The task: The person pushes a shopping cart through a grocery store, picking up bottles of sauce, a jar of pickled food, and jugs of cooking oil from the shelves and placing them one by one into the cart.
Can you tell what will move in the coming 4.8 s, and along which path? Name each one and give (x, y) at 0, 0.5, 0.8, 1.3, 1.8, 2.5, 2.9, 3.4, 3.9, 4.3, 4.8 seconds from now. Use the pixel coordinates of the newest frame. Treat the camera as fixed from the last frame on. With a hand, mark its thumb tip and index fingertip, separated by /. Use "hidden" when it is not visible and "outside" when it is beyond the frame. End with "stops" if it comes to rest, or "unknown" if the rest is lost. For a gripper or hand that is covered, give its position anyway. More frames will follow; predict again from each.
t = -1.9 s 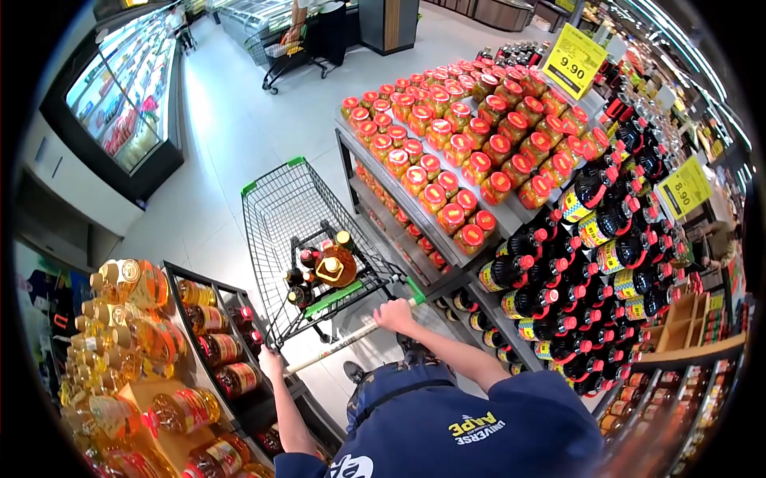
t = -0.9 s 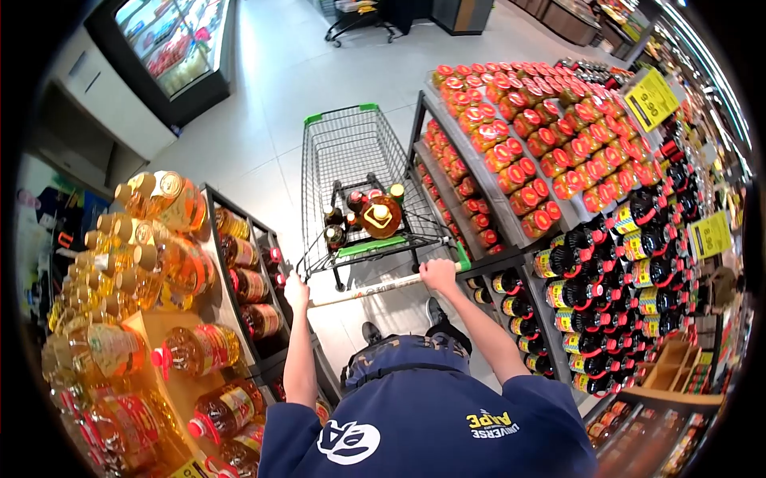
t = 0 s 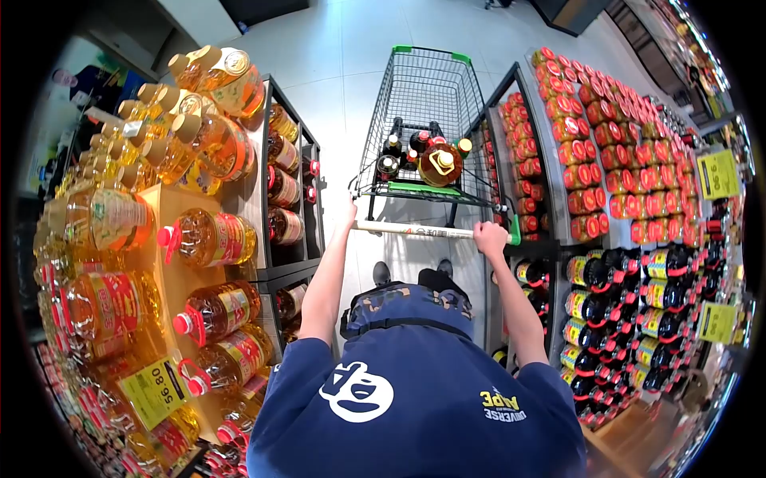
wire shopping cart with green trim: (429, 137) (421, 141) (419, 145) (415, 146) (402, 154) (383, 166) (381, 167) (375, 169) (370, 175) stops
left hand: (349, 199)/(347, 195) (350, 199)/(349, 196) (352, 206)/(352, 203) (354, 222)/(352, 219) (354, 230)/(350, 231) (352, 239)/(337, 238) (345, 241)/(329, 243) (338, 246)/(323, 248) (332, 248)/(317, 253) (326, 251)/(311, 254) (336, 253)/(326, 246)
right hand: (478, 222)/(484, 232) (480, 222)/(486, 230) (484, 223)/(490, 231) (487, 226)/(493, 233) (483, 226)/(491, 234) (473, 232)/(480, 239) (467, 239)/(475, 246) (460, 246)/(466, 253) (452, 251)/(459, 258) (446, 255)/(452, 263) (445, 255)/(451, 262)

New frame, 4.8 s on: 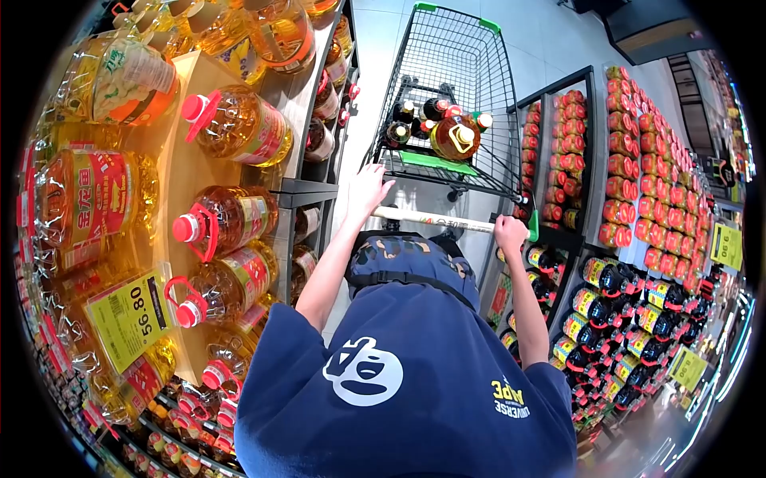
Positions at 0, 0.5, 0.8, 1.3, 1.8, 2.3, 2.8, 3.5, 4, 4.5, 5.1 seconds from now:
wire shopping cart with green trim: (449, 110) (463, 104) (470, 93) (465, 64) (462, 41) (448, 32) (451, 29) (427, 44) stops
left hand: (393, 180)/(383, 169) (403, 175)/(388, 175) (406, 164)/(389, 166) (416, 139)/(399, 137) (416, 101)/(401, 100) (410, 83)/(396, 83) (409, 80)/(392, 82) (393, 94)/(378, 97) (385, 100)/(371, 102) (377, 107)/(361, 109) (371, 108)/(357, 108)
right hand: (501, 215)/(502, 224) (504, 214)/(505, 224) (508, 206)/(509, 217) (515, 173)/(516, 182) (509, 140)/(515, 154) (506, 123)/(512, 135) (504, 122)/(511, 134) (494, 134)/(499, 143) (489, 142)/(493, 150) (479, 150)/(484, 157) (473, 154)/(478, 165)

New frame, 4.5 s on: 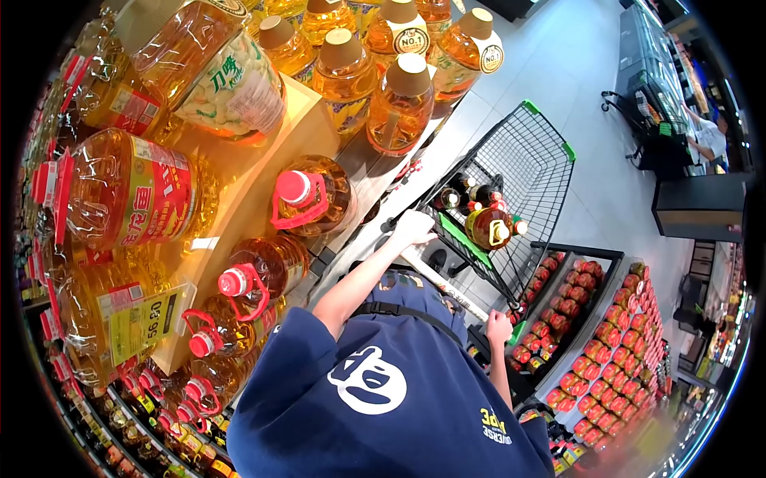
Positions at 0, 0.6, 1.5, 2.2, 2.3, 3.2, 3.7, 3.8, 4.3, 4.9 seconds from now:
wire shopping cart with green trim: (503, 201) (500, 200) (522, 175) (535, 153) (536, 152) (527, 148) (531, 145) stops
gold-capped oil jug with orange label and No.1 tag: (462, 57) (462, 57) (462, 57) (462, 57) (462, 57) (460, 62) (460, 63) (462, 66) (465, 72) (468, 80)
left hand: (437, 238)/(423, 229) (432, 237)/(421, 227) (472, 201)/(461, 195) (502, 160)/(497, 158) (503, 158)/(498, 155) (495, 168)/(487, 162) (491, 163)/(483, 159) (491, 163)/(483, 159) (493, 164)/(485, 157) (478, 139)/(485, 138)
right hand: (493, 310)/(493, 314) (487, 312)/(485, 319) (530, 272)/(527, 280) (549, 235)/(547, 244) (551, 229)/(548, 241) (487, 46)/(483, 32) (481, 50)/(483, 41) (484, 52)/(487, 45) (498, 74)/(500, 64) (489, 91)/(487, 91)

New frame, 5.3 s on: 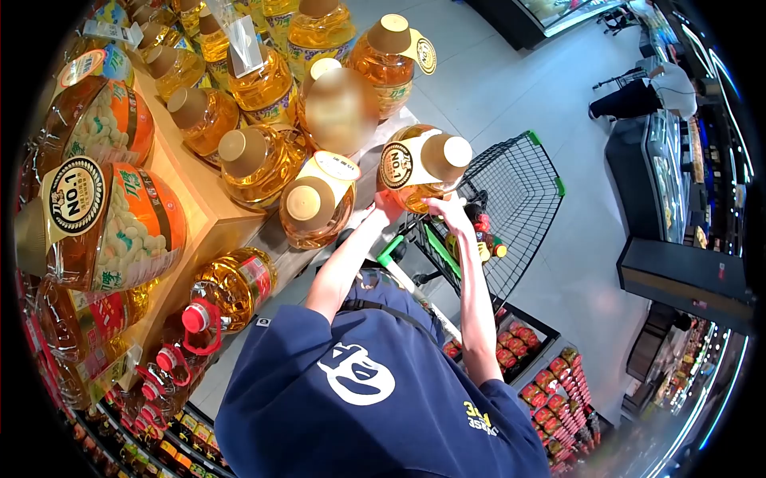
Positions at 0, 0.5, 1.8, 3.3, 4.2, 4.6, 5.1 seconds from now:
gold-capped oil jug with orange label and No.1 tag: (420, 168) (426, 185) (452, 276) (392, 268) (480, 215) (473, 206) (480, 211)
left hand: (392, 183)/(407, 178) (400, 191)/(421, 187) (383, 251)/(413, 250) (416, 240)/(428, 247) (506, 185)/(510, 193) stops
right hand: (424, 199)/(427, 194) (425, 215)/(430, 205) (511, 334)/(504, 295) (530, 332)/(520, 335) (533, 230)/(532, 227) (521, 222)/(522, 222) (523, 224)/(522, 222)

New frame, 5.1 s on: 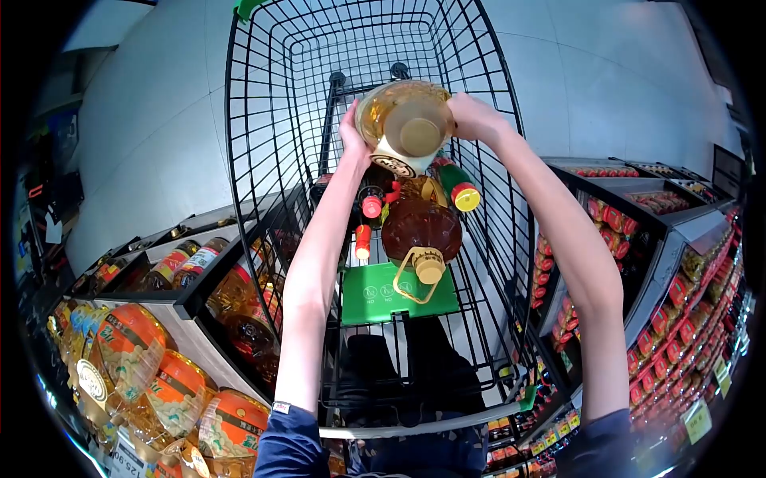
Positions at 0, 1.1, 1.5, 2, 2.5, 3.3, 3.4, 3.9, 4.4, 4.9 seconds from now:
wire shopping cart with green trim: (381, 185) (380, 272) (357, 428) (343, 466) (347, 467) outside outside outside outside outside
gold-capped oil jug with orange label and No.1 tag: (405, 124) (418, 99) stops
left hand: (350, 106)/(372, 96) (302, 387)/(290, 366) (333, 433)/(328, 424) (335, 437)/(326, 426) (351, 437)/(341, 430) (368, 453)/(361, 450) (371, 452)/(364, 450) (386, 463)/(382, 461) (398, 470)/(397, 468) (403, 471)/(401, 469)
right hand: (451, 128)/(448, 122) (492, 390)/(493, 380) (473, 418)/(479, 412) (463, 421)/(480, 412) (462, 422)/(469, 414) (469, 420)/(478, 414) (468, 422)/(476, 417) (474, 438)/(481, 432) (477, 439)/(484, 435) (479, 446)/(485, 442)

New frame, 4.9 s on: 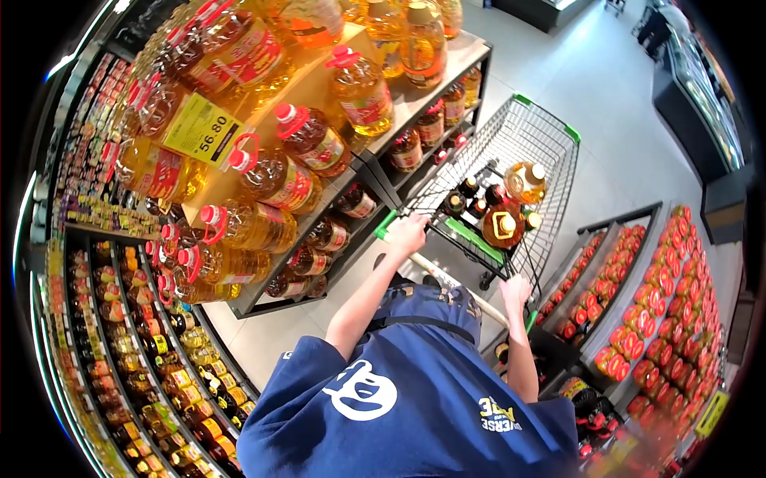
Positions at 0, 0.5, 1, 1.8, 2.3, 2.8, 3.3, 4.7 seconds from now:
wire shopping cart with green trim: (503, 197) (415, 174) (332, 159) (294, 169) (270, 171) (259, 176) stops
red-capped oil jug with red and gold label: (314, 141) (314, 141) (314, 141) (315, 131) (317, 131) (333, 152) (403, 185) (346, 240)
left hand: (422, 229)/(427, 221) (410, 239)/(419, 227) (403, 250)/(416, 233) (383, 242)/(389, 235) (373, 233)/(373, 229) (365, 227)/(367, 223) (371, 226)/(379, 219) unknown
right hand: (505, 283)/(513, 283) (501, 292)/(507, 290) (363, 176)/(366, 163) (279, 146)/(285, 135) (277, 136)/(291, 132) (291, 132)/(301, 132) (268, 129)/(271, 123) (311, 95)/(314, 76)

